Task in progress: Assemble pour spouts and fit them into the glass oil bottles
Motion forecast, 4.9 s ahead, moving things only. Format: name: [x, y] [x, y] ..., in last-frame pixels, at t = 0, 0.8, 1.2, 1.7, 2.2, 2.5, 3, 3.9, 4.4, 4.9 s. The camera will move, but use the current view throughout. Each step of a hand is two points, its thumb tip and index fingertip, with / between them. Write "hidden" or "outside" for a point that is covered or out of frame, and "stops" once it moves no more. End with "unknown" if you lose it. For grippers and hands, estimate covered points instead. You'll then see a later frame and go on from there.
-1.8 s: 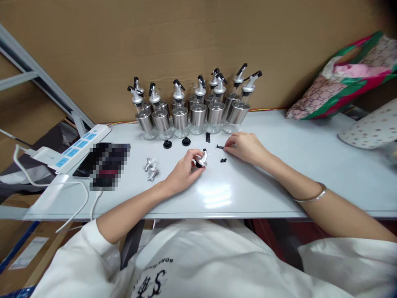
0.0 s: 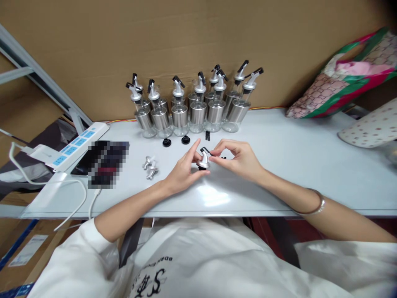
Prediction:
silver pour spout with black stopper: [203, 161] [205, 165] [208, 169] [208, 169] [208, 169] [206, 167] stops
black spout lever: [207, 151] [211, 156] [213, 160] [214, 162] [214, 161] [214, 160] [212, 157] stops
left hand: [210, 173]/[201, 137] [209, 175]/[213, 150] [210, 178]/[215, 155] [208, 178]/[217, 155] [210, 177]/[218, 156] [208, 176]/[217, 153] [209, 177]/[216, 152] [210, 177]/[215, 151] [207, 177]/[211, 152] [207, 176]/[209, 153]
right hand: [208, 159]/[214, 159] [215, 164]/[205, 162] [216, 171]/[203, 168] [215, 171]/[205, 168] [216, 171]/[206, 168] [215, 170]/[205, 168] [213, 166]/[207, 169] [214, 166]/[209, 171] [211, 162]/[206, 169] [211, 162]/[206, 169]

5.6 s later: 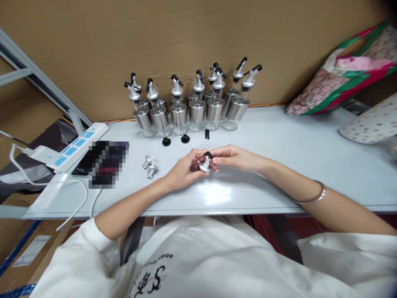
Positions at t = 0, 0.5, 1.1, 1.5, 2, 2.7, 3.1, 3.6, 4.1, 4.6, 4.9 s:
silver pour spout with black stopper: [204, 165] [206, 170] [207, 172] [205, 168] [206, 164] [208, 165] [210, 167] [215, 164] [213, 165] stops
black spout lever: [208, 155] [212, 161] [214, 165] [210, 158] [207, 154] [210, 154] [210, 155] [213, 154] [210, 154] stops
left hand: [208, 175]/[208, 154] [210, 178]/[211, 159] [209, 178]/[214, 163] [209, 177]/[210, 156] [214, 177]/[207, 153] [210, 171]/[204, 168] [212, 180]/[205, 170] [207, 174]/[212, 167] stops
right hand: [212, 163]/[204, 167] [217, 169]/[209, 171] [214, 175]/[209, 170] [211, 167]/[205, 166] [209, 162]/[200, 165] [213, 162]/[207, 165] [212, 159]/[212, 168] [213, 152]/[210, 162] stops

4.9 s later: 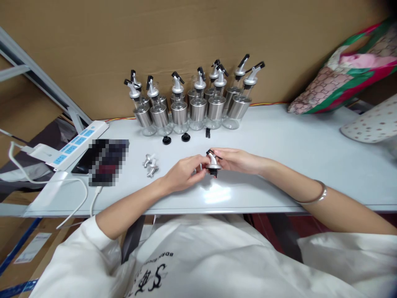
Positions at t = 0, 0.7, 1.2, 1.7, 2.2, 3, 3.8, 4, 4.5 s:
silver pour spout with black stopper: [213, 164] [215, 166] [218, 167] [212, 164] [212, 150] [216, 153] [217, 161] [219, 161] [219, 166]
black spout lever: [210, 152] [209, 154] [208, 158] [204, 155] [205, 159] [207, 163] [205, 162] [204, 162] [207, 169]
left hand: [204, 170]/[210, 168] [208, 175]/[210, 173] [208, 167]/[210, 156] [202, 159]/[206, 155] [202, 158]/[203, 160] [202, 156]/[197, 167] [204, 163]/[202, 166] [208, 168]/[208, 160] [210, 172]/[209, 171]
right hand: [213, 152]/[210, 163] [212, 155]/[211, 167] [211, 154]/[210, 169] [212, 152]/[204, 170] [211, 152]/[210, 166] [209, 170]/[207, 151] [210, 165]/[212, 160] [213, 166]/[215, 160] [210, 175]/[214, 166]

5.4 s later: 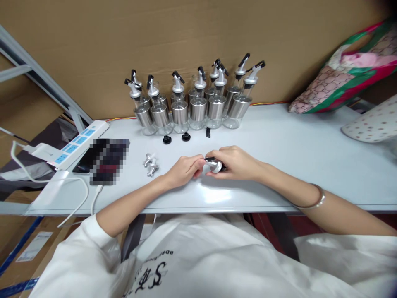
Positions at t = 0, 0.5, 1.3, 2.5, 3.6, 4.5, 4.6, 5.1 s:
silver pour spout with black stopper: [215, 166] [214, 165] [239, 131] hidden [213, 100] [197, 110] [198, 110] [204, 113]
black spout lever: [210, 159] [209, 157] [224, 122] hidden hidden hidden hidden [208, 102]
glass oil bottle with steel sleeve: hidden hidden hidden hidden [195, 152] [193, 160] stops
left hand: [206, 159]/[199, 174] [203, 156]/[195, 177] [206, 158]/[199, 176] [205, 163]/[203, 175] [183, 138]/[205, 154] [197, 163]/[204, 163] [198, 162]/[204, 163] [201, 165]/[205, 165]
right hand: [206, 174]/[206, 162] [207, 173]/[206, 158] [222, 134]/[224, 143] [189, 78]/[193, 76] [200, 112]/[202, 118] [198, 118]/[191, 108] [191, 133]/[193, 109] [185, 148]/[201, 111]

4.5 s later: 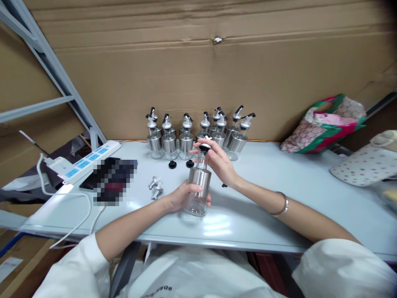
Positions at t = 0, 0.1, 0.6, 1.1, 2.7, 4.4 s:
silver pour spout with black stopper: [205, 145] [205, 146] [210, 148] [207, 150] [202, 117] [202, 115]
black spout lever: hidden hidden [214, 140] [206, 142] [202, 109] [203, 109]
glass oil bottle with steel sleeve: [198, 187] [198, 188] [199, 190] [200, 194] [200, 137] [199, 133]
left hand: [202, 190]/[208, 191] [203, 190]/[208, 191] [206, 193]/[209, 193] [207, 194]/[209, 196] [202, 173]/[204, 179] unknown
right hand: [206, 152]/[199, 143] [199, 163]/[201, 144] [192, 176]/[207, 146] [192, 174]/[205, 155] [198, 135]/[203, 123] [156, 193]/[160, 189]

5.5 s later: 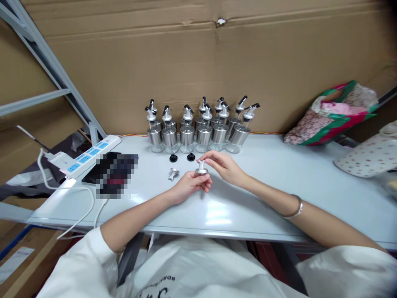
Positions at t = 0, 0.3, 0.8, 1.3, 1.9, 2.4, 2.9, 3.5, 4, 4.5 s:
silver spout body: [201, 169] [206, 169] [204, 167] [206, 168] [209, 171] [210, 173] [209, 172] [211, 174] [214, 164] [215, 161]
small black spout tip: [225, 178] [225, 178] [225, 178] [224, 174] [219, 172] [214, 171] [215, 169] [218, 171] [222, 161] [222, 161]
left hand: [212, 176]/[209, 183] [213, 178]/[212, 175] [209, 169]/[209, 174] [210, 172]/[210, 172] [212, 175]/[213, 178] [213, 177]/[212, 181] [212, 177]/[213, 180] [212, 178]/[216, 181] [179, 153]/[181, 151] [172, 158]/[173, 154]
right hand: [204, 160]/[200, 162] [212, 162]/[208, 164] [219, 169]/[219, 171] [225, 176]/[222, 177] [216, 169]/[206, 166] [216, 173]/[206, 169] [216, 169]/[204, 169] [218, 171]/[210, 171] [223, 163]/[215, 160] [219, 167]/[220, 161]

